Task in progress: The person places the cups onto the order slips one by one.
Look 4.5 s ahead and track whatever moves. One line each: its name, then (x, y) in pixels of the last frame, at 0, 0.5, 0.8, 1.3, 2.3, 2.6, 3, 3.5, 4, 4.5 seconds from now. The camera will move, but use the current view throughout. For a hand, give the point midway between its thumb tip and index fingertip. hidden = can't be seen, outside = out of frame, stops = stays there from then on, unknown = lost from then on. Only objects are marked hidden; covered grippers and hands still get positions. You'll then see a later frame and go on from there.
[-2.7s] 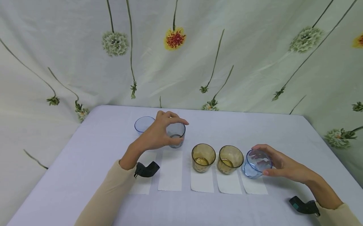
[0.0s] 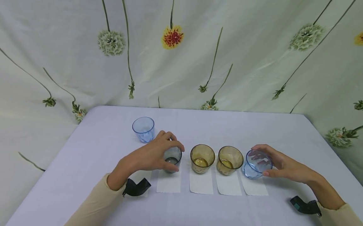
left hand: (174, 161) (175, 160) (171, 149) (154, 123) (136, 116) (136, 120) (138, 121) (139, 123) (141, 124) (141, 124)

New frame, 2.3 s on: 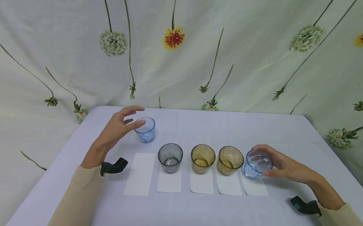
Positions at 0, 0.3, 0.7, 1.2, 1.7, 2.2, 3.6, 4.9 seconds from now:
blue glass cup: (145, 129) (145, 129) (145, 129) (145, 130) (145, 130) (145, 130) (148, 128) (139, 157)
left hand: (137, 116) (138, 120) (139, 121) (140, 123) (142, 124) (142, 124) (147, 125) (138, 155)

